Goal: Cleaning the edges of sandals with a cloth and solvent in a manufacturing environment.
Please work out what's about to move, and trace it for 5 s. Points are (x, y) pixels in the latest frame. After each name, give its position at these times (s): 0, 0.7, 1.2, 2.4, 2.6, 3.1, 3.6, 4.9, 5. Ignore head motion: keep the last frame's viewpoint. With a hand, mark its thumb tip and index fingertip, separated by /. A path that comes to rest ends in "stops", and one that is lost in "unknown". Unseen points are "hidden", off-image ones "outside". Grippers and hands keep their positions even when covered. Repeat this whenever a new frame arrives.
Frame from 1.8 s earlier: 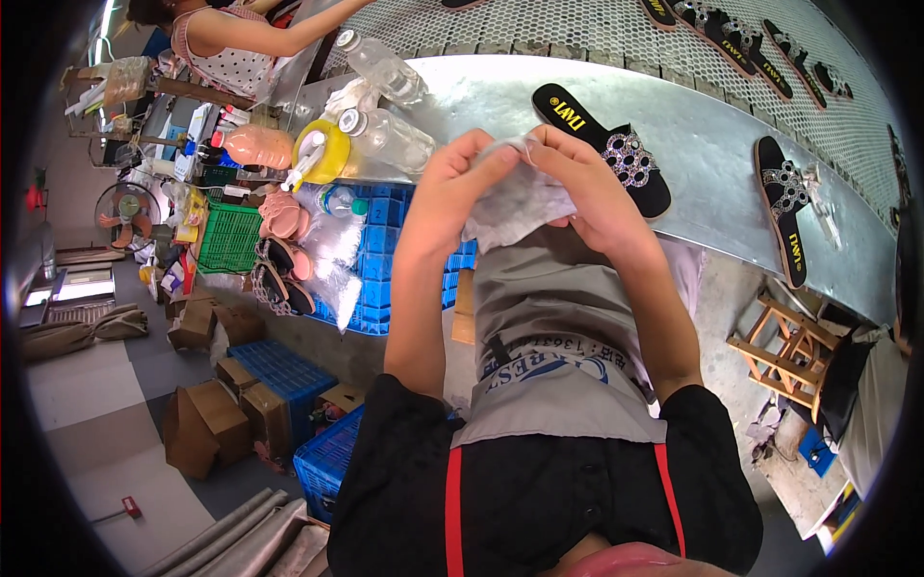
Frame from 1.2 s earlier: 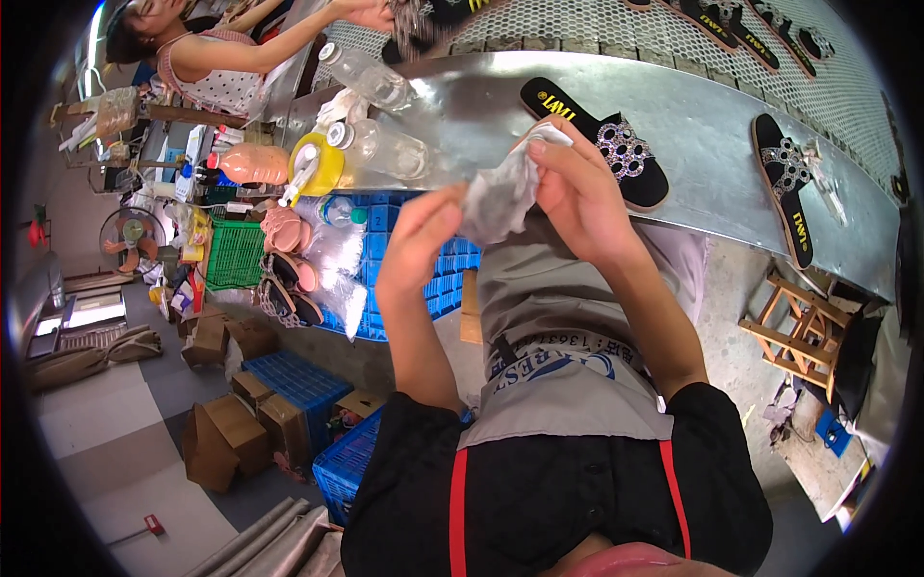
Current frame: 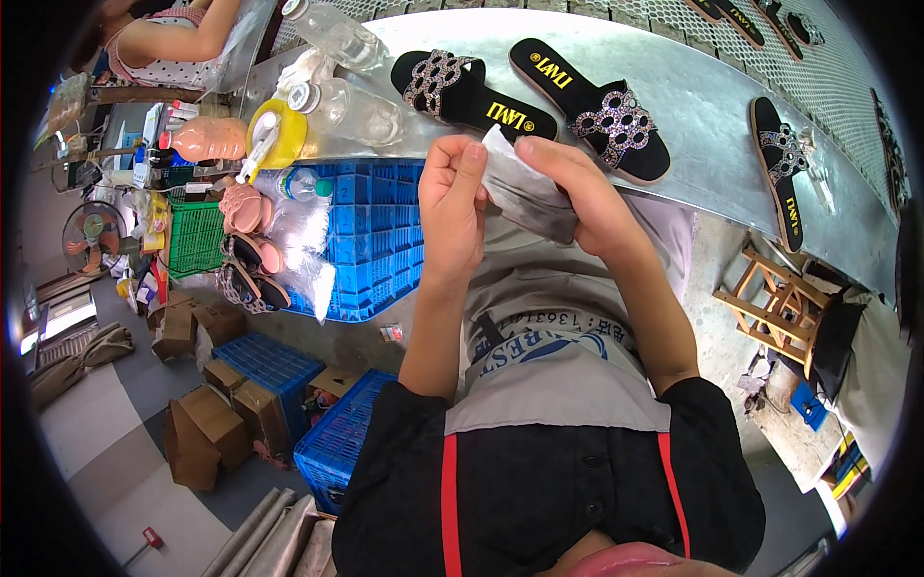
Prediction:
grey-white cleaning cloth: (525, 190) (519, 173) (529, 206) (504, 192) (469, 199) (449, 236) (437, 242) (543, 198) (622, 188)
clear solvent bottle with white cap: (348, 111) (348, 111) (348, 111) (361, 169) (431, 250) (437, 280) (421, 288) (317, 134) (334, 125)
left hand: (476, 144)/(475, 148) (485, 151)/(491, 156) (511, 146)/(513, 150) (396, 192)/(339, 157) (443, 284)/(426, 231) (461, 301)/(439, 269) (446, 301)/(421, 281) (348, 134)/(303, 125) (339, 152)/(296, 144)
right hand: (518, 147)/(501, 162) (516, 182)/(513, 176) (526, 192)/(523, 182) (500, 184)/(483, 174) (472, 204)/(456, 194) (448, 232)/(438, 223) (433, 238)/(431, 233) (547, 214)/(541, 195) (619, 212)/(619, 191)

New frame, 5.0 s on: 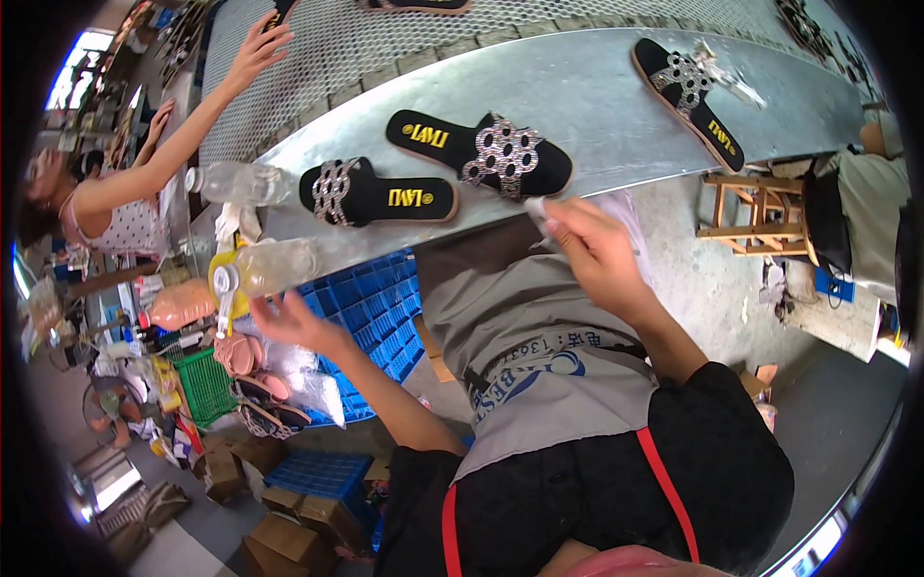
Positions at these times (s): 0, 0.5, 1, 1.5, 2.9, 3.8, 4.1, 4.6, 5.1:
grey-white cleaning cloth: (539, 213) (553, 160) (576, 193) (531, 193) (593, 160) (616, 163) (613, 158) (621, 161) (624, 157)
black sandal with rhinestone strap: (481, 153) (473, 157) (477, 155) (483, 157) (379, 4) stops
left hand: (291, 286)/(254, 292) (528, 167)/(521, 129) (527, 165)/(518, 128) (496, 165)/(518, 132) (378, 8)/outside (254, 528)/(93, 441) (284, 504)/(155, 454) (343, 474)/(203, 434) (327, 223)/(309, 192)
right hand: (545, 237)/(537, 218) (573, 199)/(564, 174) (592, 226)/(577, 193) (562, 224)/(547, 196) (600, 147)/(592, 129) (626, 139)/(617, 123) (622, 130)/(613, 116) (630, 137)/(619, 121) (628, 127)/(620, 112)

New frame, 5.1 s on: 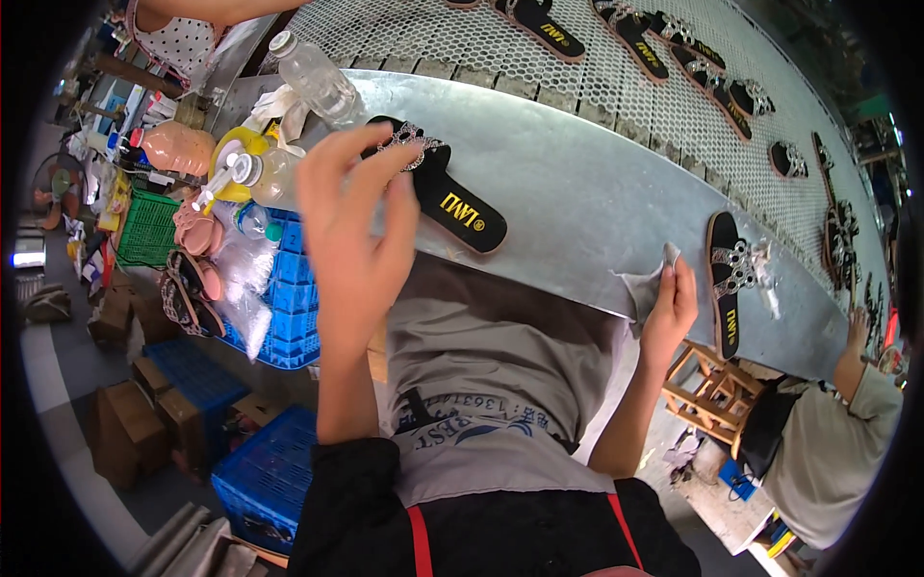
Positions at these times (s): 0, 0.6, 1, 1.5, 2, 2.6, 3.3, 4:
grey-white cleaning cloth: (645, 287) (619, 273) (579, 223) (575, 219) (579, 243) (575, 224) (588, 245) (590, 348)
black sandal with rhinestone strap: (436, 185) (543, 198) (545, 203) (546, 205) (546, 205) (549, 208) (555, 208) (551, 198)
left hand: (387, 187)/(392, 146) (527, 186)/(547, 143) (529, 188)/(557, 147) (533, 194)/(563, 149) (539, 192)/(564, 151) (544, 192)/(568, 153) (548, 187)/(570, 151) (480, 274)/(486, 242)
right hand: (665, 266)/(667, 249) (624, 301)/(628, 270) (597, 265)/(588, 229) (595, 262)/(584, 236) (601, 280)/(583, 248) (599, 269)/(581, 237) (607, 283)/(584, 245) (600, 335)/(587, 297)

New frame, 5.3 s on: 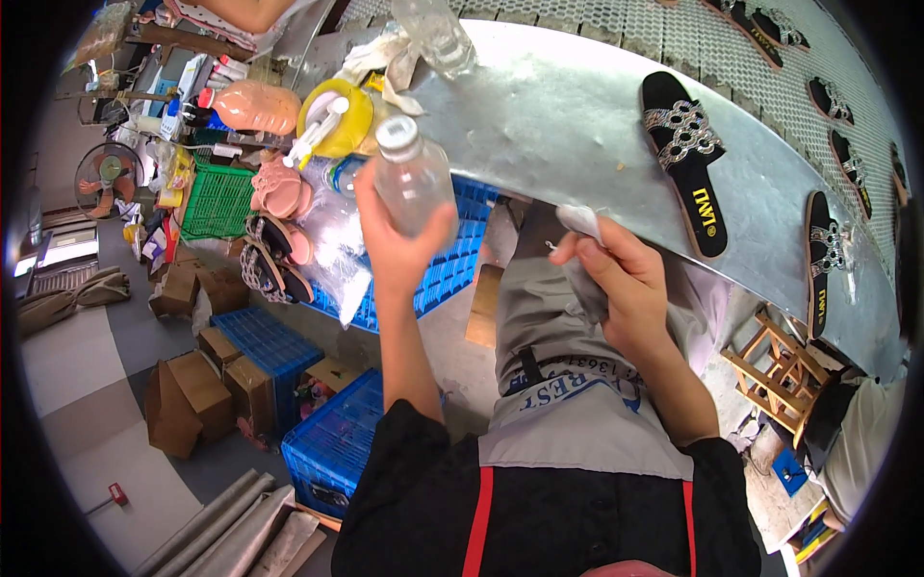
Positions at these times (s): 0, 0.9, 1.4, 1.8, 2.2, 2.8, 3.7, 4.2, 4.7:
grey-white cleaning cloth: (580, 245) (471, 269) (462, 228) (673, 244) (715, 203) (709, 206) (711, 213) (706, 199) (708, 188)
clear solvent bottle with white cap: (413, 180) (454, 333) (421, 273) (421, 118) (423, 129) stops
left hand: (453, 205)/(396, 155) (456, 320)/(470, 309) (451, 307)/(414, 240) (456, 140)/(404, 89) (560, 203)/(571, 172) (696, 136)/(702, 107) (700, 139)/(706, 112) stops
right hand: (579, 249)/(557, 212) (473, 277)/(458, 271) (472, 253)/(451, 228) (667, 273)/(661, 235) (719, 248)/(719, 205) (718, 243)/(705, 203) (722, 250)/(711, 213) (722, 243)/(707, 206) (722, 241)/(707, 200)

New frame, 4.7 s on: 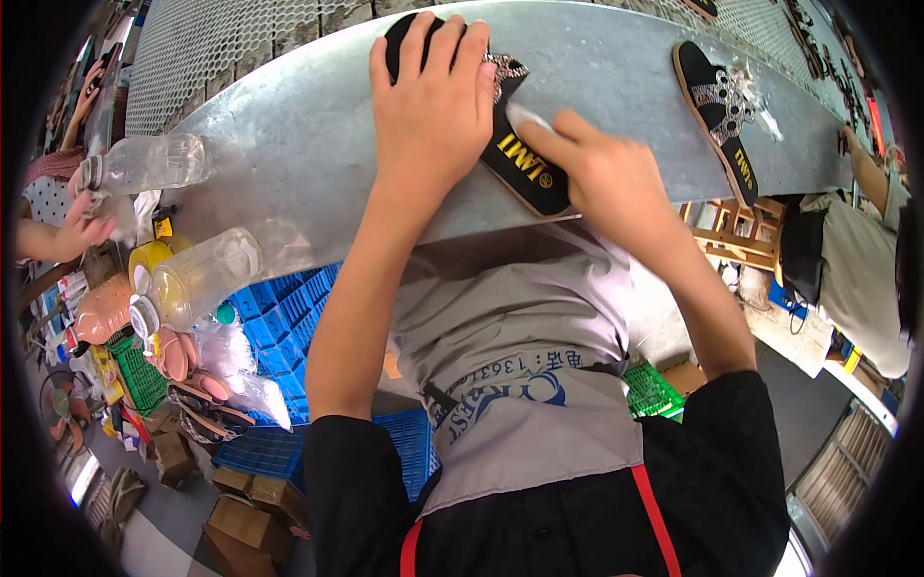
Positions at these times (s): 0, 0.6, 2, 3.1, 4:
grey-white cleaning cloth: (525, 120) (591, 191) (586, 195) (570, 185) (584, 192)
black sandal with rhinestone strap: (488, 117) (479, 115) hidden (473, 137) (479, 136)
right hand: (576, 169)/(531, 134) (614, 243)/(592, 190) (599, 257)/(583, 188) (589, 260)/(573, 187) (604, 256)/(579, 197)

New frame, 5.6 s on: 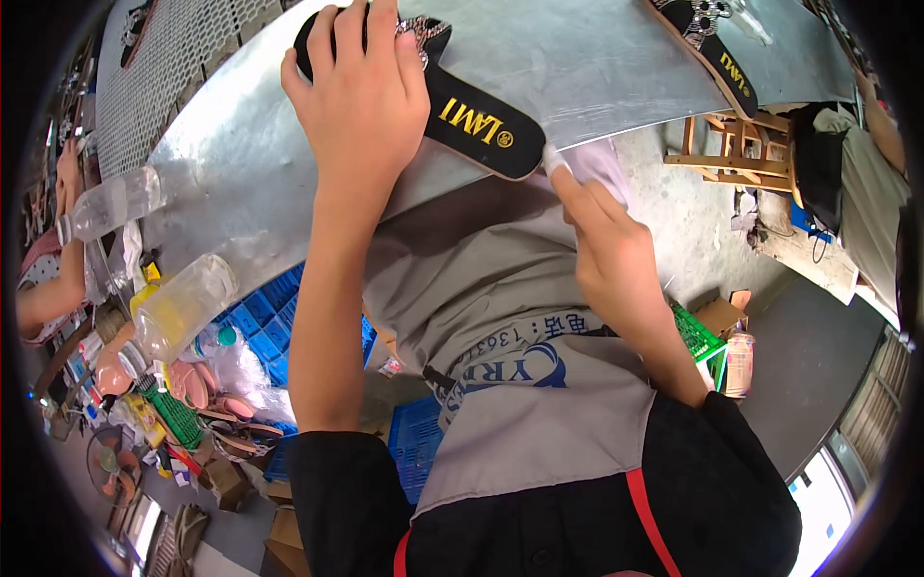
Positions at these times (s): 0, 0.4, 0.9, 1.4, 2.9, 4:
grey-white cleaning cloth: (554, 160) (521, 172) (534, 176) (507, 155) (308, 332) (254, 319)
clear solvent bottle with white cap: (182, 310) (182, 310) (182, 310) (182, 310) (365, 374) (192, 341)
black sandal with rhinestone strap: (427, 100) (417, 90) (416, 91) (408, 85) (369, 94) (369, 94)
left hand: (407, 40)/(391, 1) (400, 38)/(381, 2) (401, 37)/(385, 1) (409, 36)/outside (385, 384)/(359, 344) (234, 326)/(178, 298)
right hand: (586, 230)/(553, 164) (573, 222)/(523, 178) (579, 218)/(536, 185) (576, 198)/(513, 165) (325, 334)/(299, 327) (295, 321)/(240, 313)

